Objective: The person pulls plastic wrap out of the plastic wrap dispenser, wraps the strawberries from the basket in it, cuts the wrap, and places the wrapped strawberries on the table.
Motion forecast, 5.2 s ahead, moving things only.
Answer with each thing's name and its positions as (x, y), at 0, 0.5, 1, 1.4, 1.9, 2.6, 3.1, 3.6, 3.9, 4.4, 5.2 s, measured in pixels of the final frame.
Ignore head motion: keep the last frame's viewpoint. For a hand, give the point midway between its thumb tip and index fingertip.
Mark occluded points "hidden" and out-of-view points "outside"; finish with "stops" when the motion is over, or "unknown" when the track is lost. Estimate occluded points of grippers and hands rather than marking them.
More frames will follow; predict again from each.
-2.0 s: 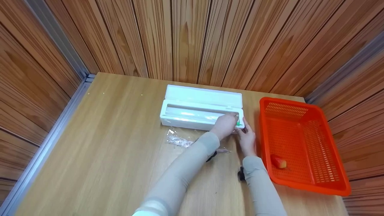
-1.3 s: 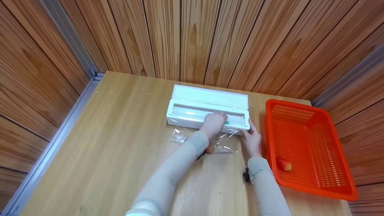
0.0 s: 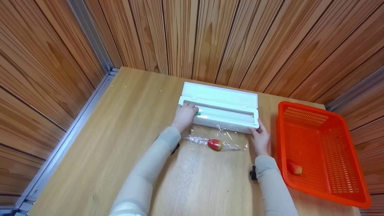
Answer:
sheet of clear plastic wrap: (216, 138) (216, 138) (216, 138) (216, 138) (216, 138) (216, 138) (212, 139) (214, 140) (210, 140) stops

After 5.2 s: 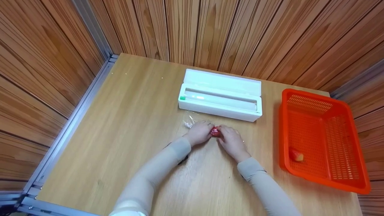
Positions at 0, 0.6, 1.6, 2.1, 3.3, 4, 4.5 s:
red strawberry: (215, 131) (215, 139) (215, 131) (216, 131) (218, 126) (222, 123) (222, 127)
sheet of clear plastic wrap: (212, 130) (212, 137) (211, 131) (214, 130) (219, 126) (222, 123) (222, 127)
left hand: (217, 130) (214, 136) (208, 127) (210, 127) (217, 122) (217, 122) (219, 130)
right hand: (220, 134) (221, 140) (219, 132) (221, 132) (224, 127) (232, 124) (234, 123)

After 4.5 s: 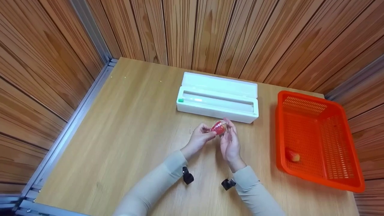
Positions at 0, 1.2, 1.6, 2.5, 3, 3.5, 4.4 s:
red strawberry: (219, 128) (212, 136) (196, 136) (154, 109) (152, 102) (151, 101) (152, 99)
sheet of clear plastic wrap: (219, 128) (212, 136) (197, 135) (154, 108) (153, 101) (152, 100) (153, 98)
left hand: (217, 131) (214, 136) (199, 136) (158, 108) (155, 101) (155, 100) (152, 98)
right hand: (231, 124) (221, 128) (205, 128) (165, 112) (159, 107) (156, 109) (157, 111)

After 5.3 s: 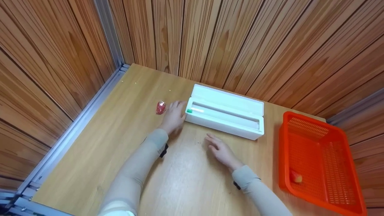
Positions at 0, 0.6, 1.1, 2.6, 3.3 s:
sheet of clear plastic wrap: hidden hidden (225, 118) (230, 109) (234, 105)
left hand: (189, 108) (200, 112) (199, 112) (202, 97) (204, 90)
right hand: (210, 141) (255, 126) (260, 124) (268, 115) (277, 109)

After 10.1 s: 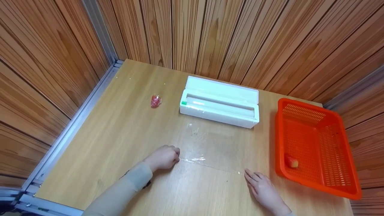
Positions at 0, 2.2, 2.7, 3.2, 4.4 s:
left hand: (181, 161) (195, 145) (200, 148) stops
right hand: (248, 179) (239, 167) (242, 171) unknown

